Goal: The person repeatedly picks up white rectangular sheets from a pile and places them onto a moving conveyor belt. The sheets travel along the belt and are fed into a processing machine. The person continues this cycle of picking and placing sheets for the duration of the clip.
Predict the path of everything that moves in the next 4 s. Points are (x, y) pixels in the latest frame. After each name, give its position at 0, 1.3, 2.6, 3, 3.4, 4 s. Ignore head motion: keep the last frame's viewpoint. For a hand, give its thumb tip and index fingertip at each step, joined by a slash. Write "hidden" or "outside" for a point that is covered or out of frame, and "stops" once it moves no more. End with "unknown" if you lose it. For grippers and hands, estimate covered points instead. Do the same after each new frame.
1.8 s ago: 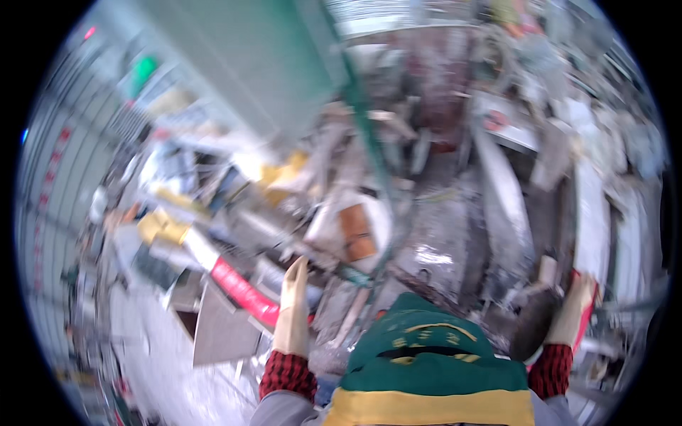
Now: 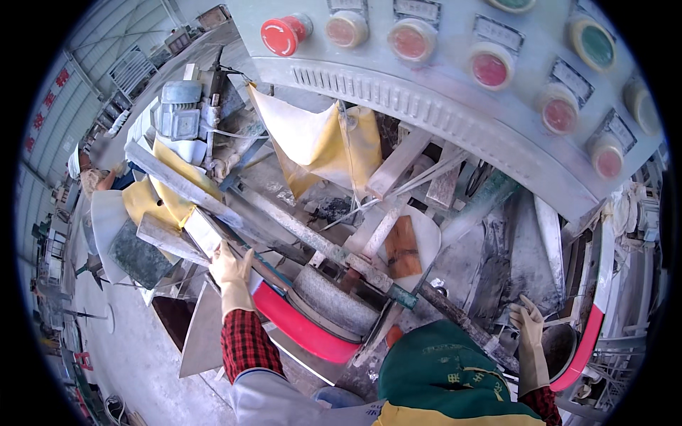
white rectangular tile: (206, 234) (587, 305) (587, 313) hidden hidden hidden
left hand: (251, 252)/(222, 242) (566, 286)/(569, 269) (419, 299)/(407, 293) (302, 299)/(275, 289) (223, 248)/(200, 242) (228, 232)/(207, 225)
right hand: (522, 306)/(522, 296) (581, 314)/(589, 309) (578, 332)/(580, 328) (593, 312)/(593, 306) (557, 284)/(557, 275) (535, 285)/(538, 275)

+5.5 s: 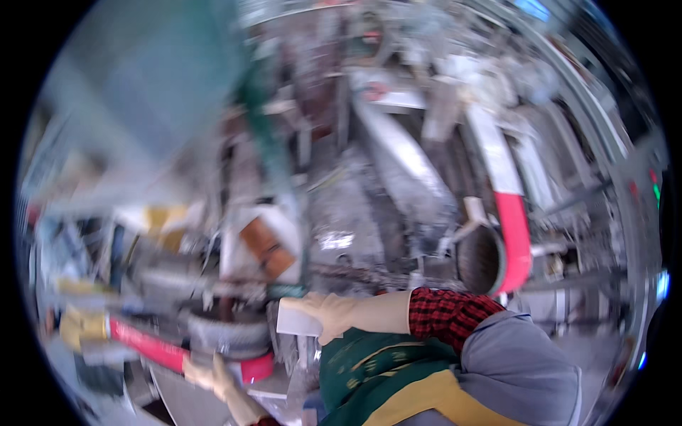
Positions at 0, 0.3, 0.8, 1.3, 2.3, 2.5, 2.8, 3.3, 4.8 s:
white rectangular tile: (298, 317) (474, 223) (500, 197) (506, 199) (507, 194) (507, 194) (507, 194) hidden hidden
white rectangular tile: (201, 363) (259, 338) (403, 253) (433, 253) (501, 214) (503, 215) (504, 215) hidden hidden
white rectangular tile: hidden hidden hidden hidden hidden hidden hidden (108, 332) (154, 347)
left hand: (213, 356)/(185, 358) (238, 338)/(209, 334) (407, 258)/(397, 218) (437, 258)/(438, 221) (373, 234)/(365, 226) (324, 265)/(317, 259) (257, 289)/(252, 281) (173, 335)/(153, 338) (153, 328)/(132, 332)
right hand: (323, 342)/(289, 297) (467, 225)/(476, 212) (490, 201)/(507, 201) (510, 208)/(511, 201) (494, 219)/(506, 216) (511, 230)/(519, 228) (515, 229)/(513, 222) (383, 235)/(381, 221) (330, 279)/(327, 267)

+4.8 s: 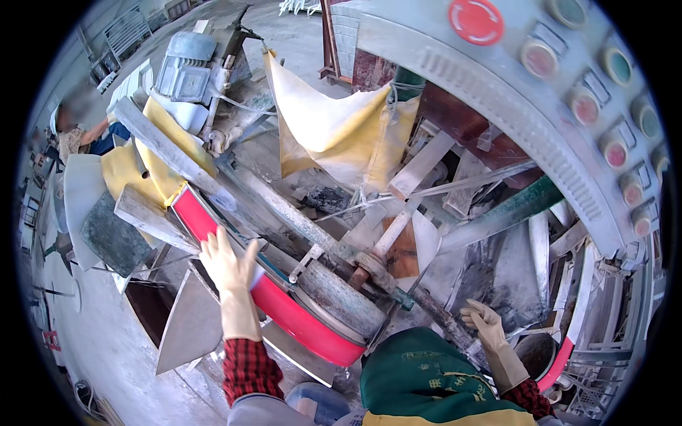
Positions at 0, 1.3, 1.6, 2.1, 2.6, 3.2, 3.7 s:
white rectangular tile: (245, 266) (543, 315) (571, 341) (575, 343) (574, 344) hidden hidden
left hand: (252, 244)/(217, 228) (521, 323)/(537, 293) (552, 355)/(573, 336) (506, 327)/(508, 301) (476, 321)/(472, 297) (407, 310)/(401, 293) (228, 234)/(198, 224)
right hand: (472, 312)/(469, 301) (532, 322)/(522, 306) (558, 339)/(563, 337) (564, 341)/(565, 339) (562, 348)/(564, 346) (521, 306)/(518, 294) (493, 303)/(490, 290)

